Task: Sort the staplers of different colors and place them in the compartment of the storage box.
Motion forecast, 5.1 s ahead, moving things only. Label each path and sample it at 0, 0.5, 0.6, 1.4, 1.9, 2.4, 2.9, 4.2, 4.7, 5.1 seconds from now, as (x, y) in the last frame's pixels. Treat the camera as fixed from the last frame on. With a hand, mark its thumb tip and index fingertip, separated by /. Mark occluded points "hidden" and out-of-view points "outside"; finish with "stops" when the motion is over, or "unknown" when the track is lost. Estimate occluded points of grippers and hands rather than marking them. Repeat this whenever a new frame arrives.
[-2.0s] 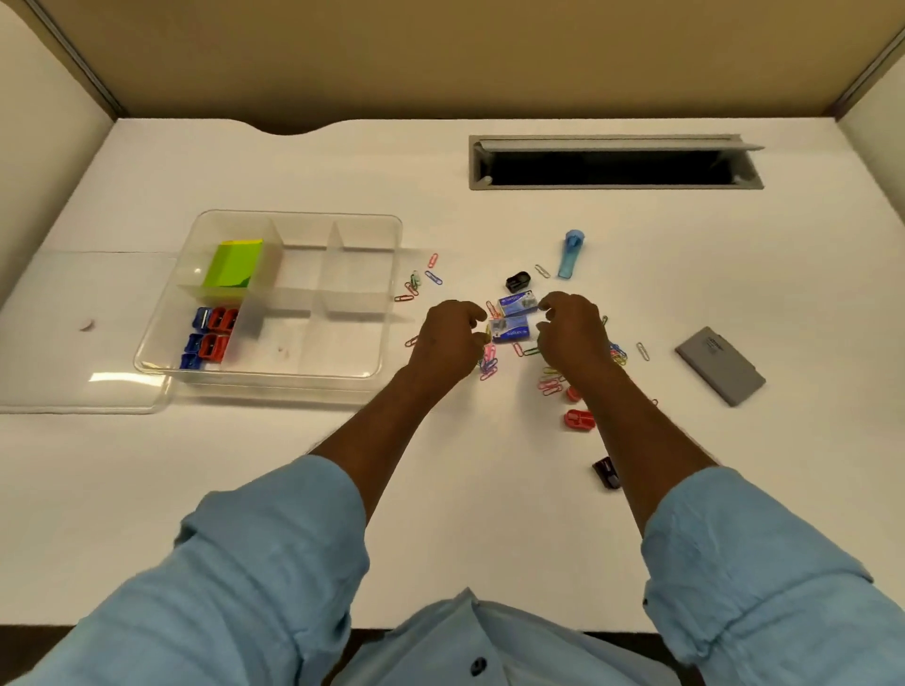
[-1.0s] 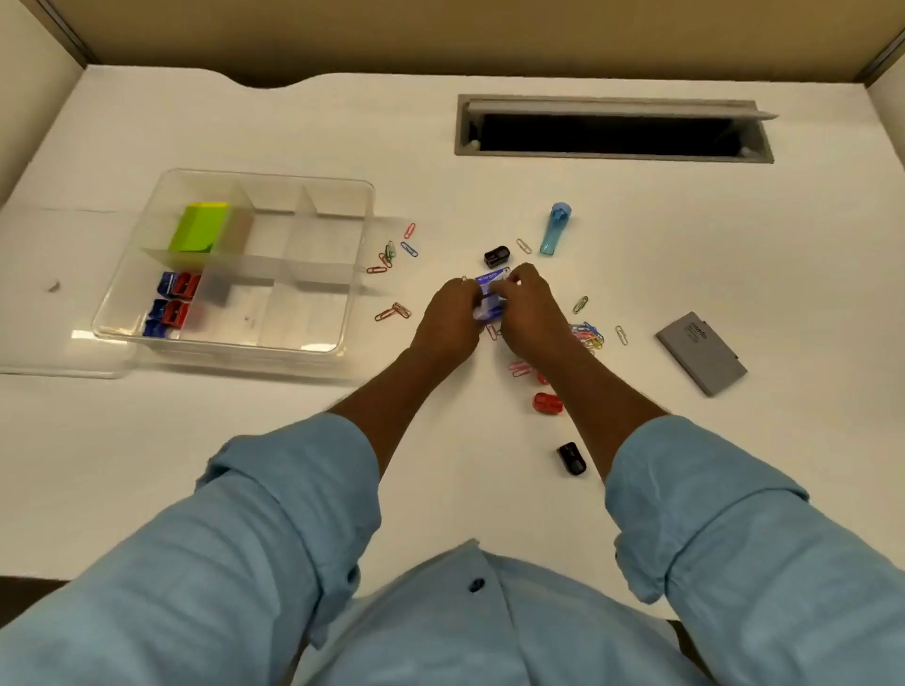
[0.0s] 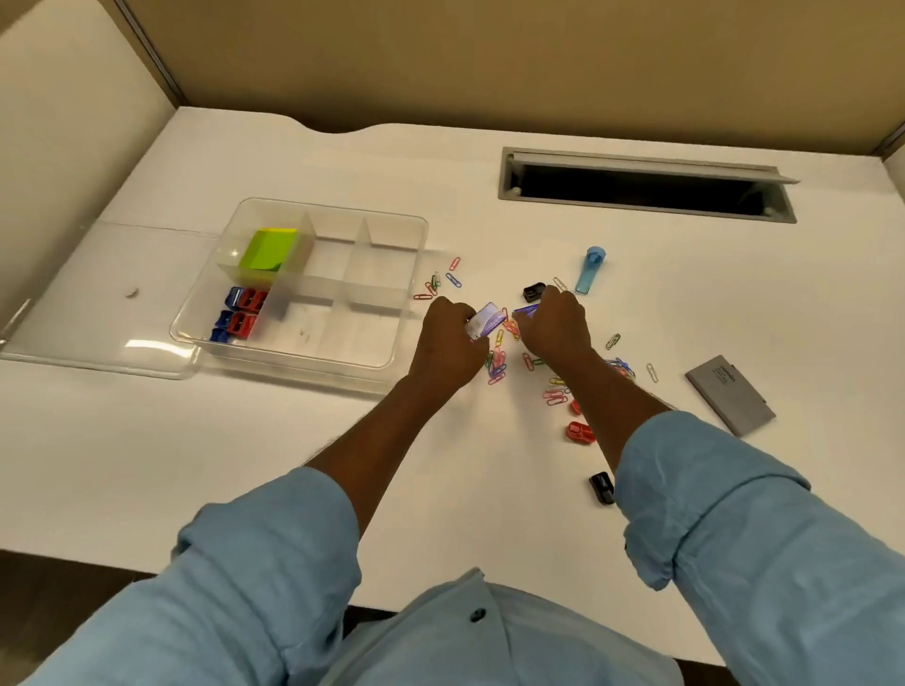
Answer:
blue and white eraser: (526, 311) (533, 302) (513, 284) (306, 312) (313, 314) stops
blue and white eraser: (485, 320) (398, 270) (361, 265) (233, 266) (237, 266) (271, 271) (286, 308) (298, 311) stops
blue and white eraser: (574, 410) (574, 410) (574, 410) (574, 410) (574, 410) (574, 410) (574, 410) (574, 410) (600, 413) (617, 415)
left hand: (480, 336)/(468, 326) (400, 292)/(393, 271) (356, 286)/(341, 269) (237, 281)/(230, 280) (242, 282)/(233, 277) (271, 283)/(273, 285) (223, 271)/(233, 276) (345, 281)/(353, 281) (541, 356)/(539, 344) (619, 387)/(586, 354)
right hand: (520, 312)/(543, 299) (521, 309)/(549, 295) (489, 291)/(517, 272) (303, 324)/(313, 296) (321, 321)/(321, 314) (263, 293)/(269, 269) (290, 315)/(288, 304) (369, 293)/(368, 283) (584, 379)/(596, 358) (605, 425)/(631, 398)

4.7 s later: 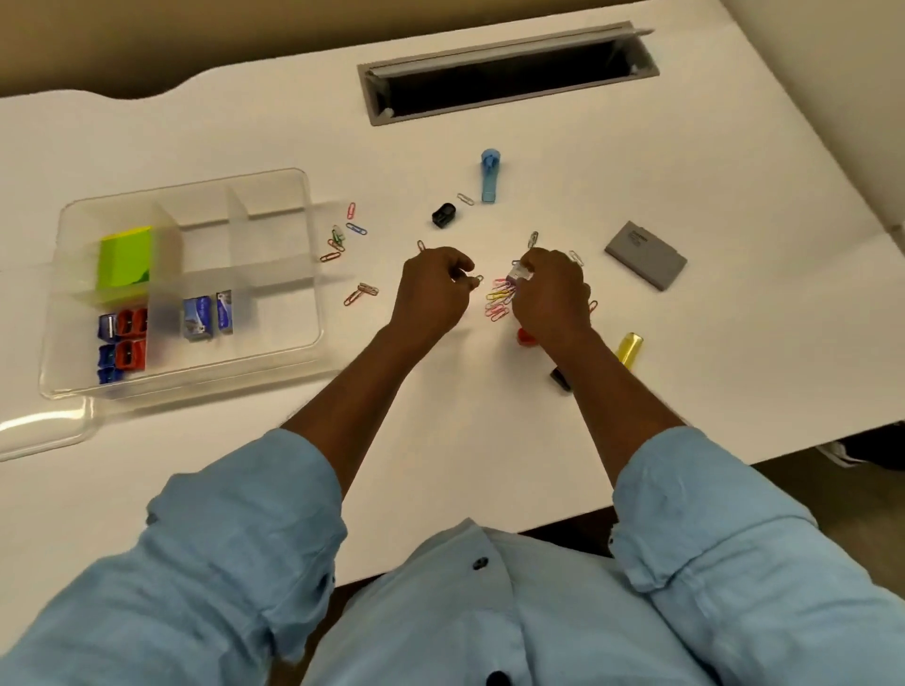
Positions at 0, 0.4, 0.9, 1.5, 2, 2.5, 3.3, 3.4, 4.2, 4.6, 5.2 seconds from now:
blue and white eraser: (523, 269) (524, 262) (524, 255) (428, 223) (240, 265) (103, 330) (128, 309) (133, 312) (164, 309) (181, 344) (193, 350)
blue and white eraser: (544, 310) (560, 306) (565, 286) (491, 225) (273, 255) (190, 324) (207, 347) (207, 349) (226, 345) stops
left hand: (473, 275)/(467, 265) (553, 281)/(514, 261) (541, 264)/(504, 241) (411, 218)/(420, 211) (236, 289)/(221, 251) (97, 350)/(83, 314) (125, 317)/(106, 293) (128, 316)/(113, 294) (139, 315)/(122, 301) (94, 320)/(93, 315) (100, 313)/(101, 315)
right hand: (520, 284)/(524, 260) (551, 322)/(567, 288) (553, 300)/(564, 260) (477, 243)/(493, 224) (280, 276)/(281, 230) (178, 352)/(192, 321) (220, 344)/(216, 338) (222, 343)/(213, 339) (135, 340)/(144, 300) (161, 366)/(168, 341) (199, 332)/(193, 334)

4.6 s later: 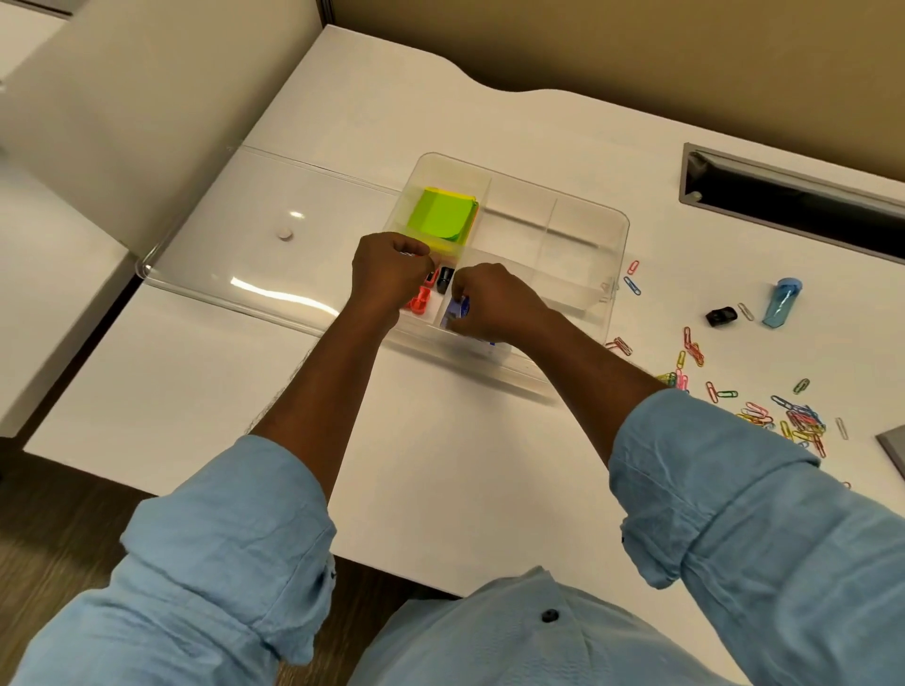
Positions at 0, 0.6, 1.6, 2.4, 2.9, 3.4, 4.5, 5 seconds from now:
red pencil sharpener: (779, 447) (779, 447) (779, 447) (772, 453) (791, 393) (582, 267) (446, 259) (420, 302)
red pencil sharpener: hidden hidden hidden (791, 487) (778, 439) (518, 281) (390, 249) (371, 253)
left hand: (432, 261)/(429, 256) (441, 260)/(437, 260) (625, 301)/(623, 296) (771, 499)/(769, 453) (753, 440)/(737, 418) (519, 301)/(521, 280) (396, 266)/(396, 241) (378, 270)/(382, 240)
right hand: (446, 323)/(457, 304) (483, 310)/(473, 307) (688, 340)/(674, 326) (775, 451)/(763, 441) (787, 386)/(783, 371) (566, 281)/(576, 247) (439, 275)/(445, 259) (420, 310)/(418, 292)

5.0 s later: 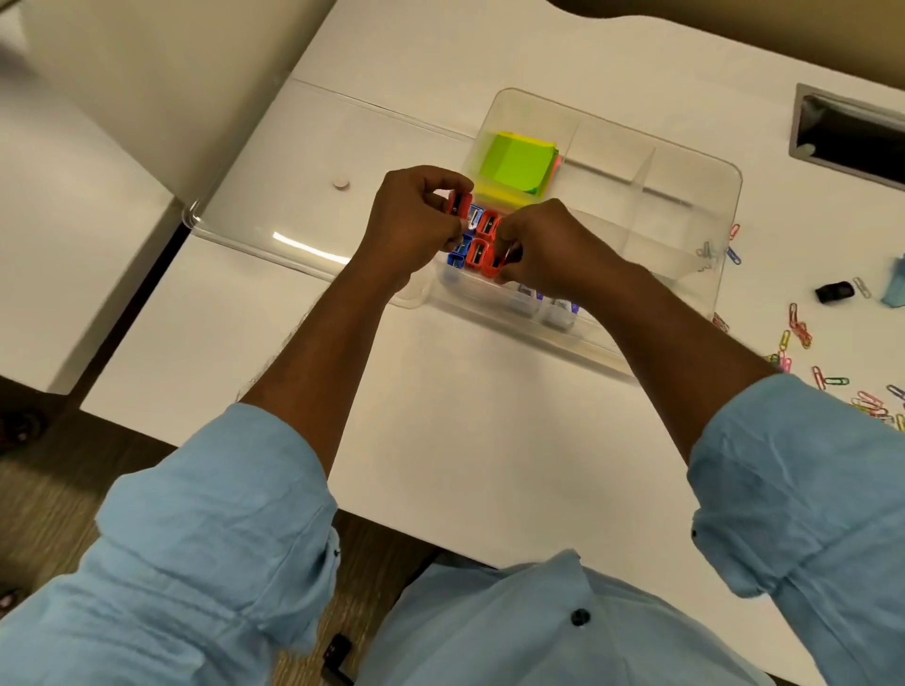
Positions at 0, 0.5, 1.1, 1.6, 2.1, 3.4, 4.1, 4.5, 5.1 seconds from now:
red pencil sharpener: (499, 265) (549, 212) (489, 269) hidden hidden (484, 267) stops
red pencil sharpener: (457, 205) (455, 214) (466, 227) (468, 221) (470, 217) (459, 202) (466, 207) stops
left hand: (459, 225)/(464, 191) (457, 239)/(459, 196) (464, 244)/(479, 211) (462, 239)/(480, 209) (462, 235)/(480, 206) (462, 218)/(464, 186) (464, 224)/(472, 190) stops
right hand: (499, 274)/(496, 253) (536, 233)/(549, 220) (496, 276)/(484, 268) (493, 266)/(481, 271) (494, 266)/(484, 266) (522, 251)/(489, 251) (511, 251)/(479, 240) (491, 266)/(468, 248) (483, 265)/(492, 246)

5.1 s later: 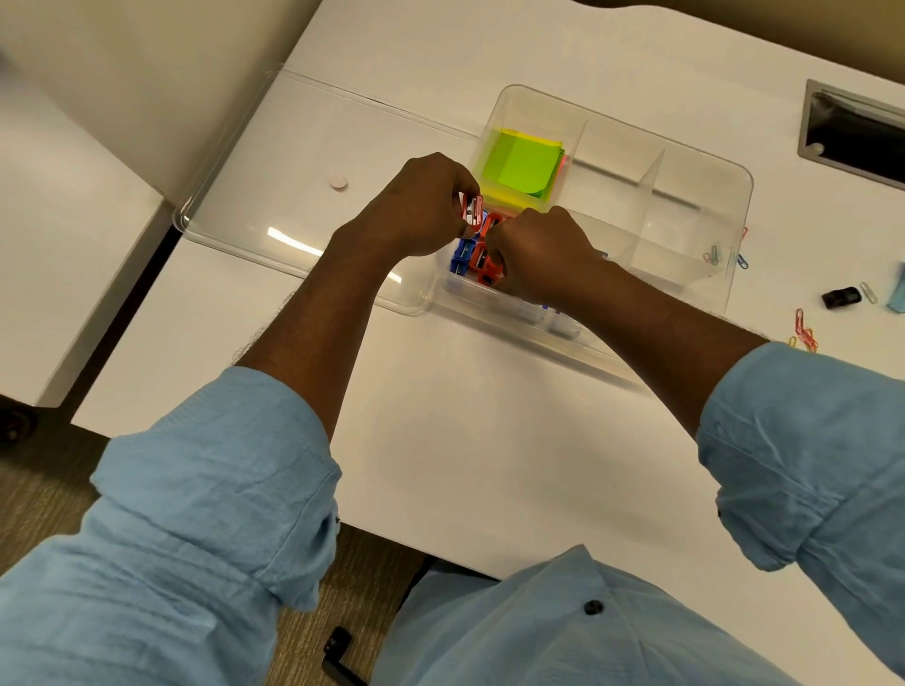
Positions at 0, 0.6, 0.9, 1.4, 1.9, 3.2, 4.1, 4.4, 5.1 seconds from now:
red pencil sharpener: (471, 209) (469, 204) (467, 202) (464, 202) (470, 206) (490, 231) (478, 263) (475, 271) (475, 271)
left hand: (473, 230)/(475, 194) (473, 225)/(473, 190) (472, 223)/(469, 189) (473, 225)/(468, 192) (476, 231)/(474, 195) (465, 229)/(451, 197) (462, 225)/(445, 200) stops
right hand: (488, 271)/(497, 251) (510, 263)/(508, 253) (483, 271)/(499, 258) (484, 270)/(496, 253) (505, 274)/(505, 255) (486, 246)/(489, 239) (479, 270)/(486, 251) (498, 243)/(489, 232) (505, 256)/(488, 240)

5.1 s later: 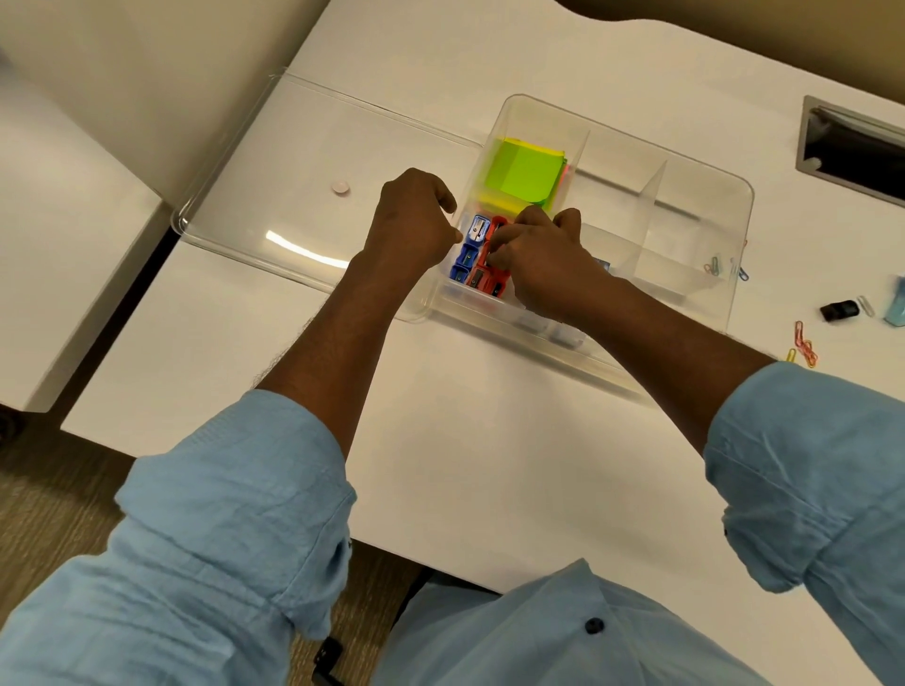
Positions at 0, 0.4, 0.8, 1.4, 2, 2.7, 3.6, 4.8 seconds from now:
black pencil sharpener: (839, 311) (839, 311) (839, 311) (839, 311) (840, 317) (842, 324) (482, 234) (489, 229)
black pencil sharpener: hidden hidden (901, 569) (901, 569) outside outside (539, 239) hidden
left hand: (468, 233)/(449, 209) (474, 203)/(455, 186) (648, 251)/(644, 255) (899, 363)/(883, 341) (855, 321)/(858, 304) (882, 312)/(869, 295) (489, 231)/(479, 207) (491, 225)/(487, 214)
right hand: (508, 264)/(490, 248) (586, 216)/(568, 201) (693, 290)/(693, 267) outside (904, 570)/outside outside (539, 255)/(541, 241) (508, 273)/(520, 240)

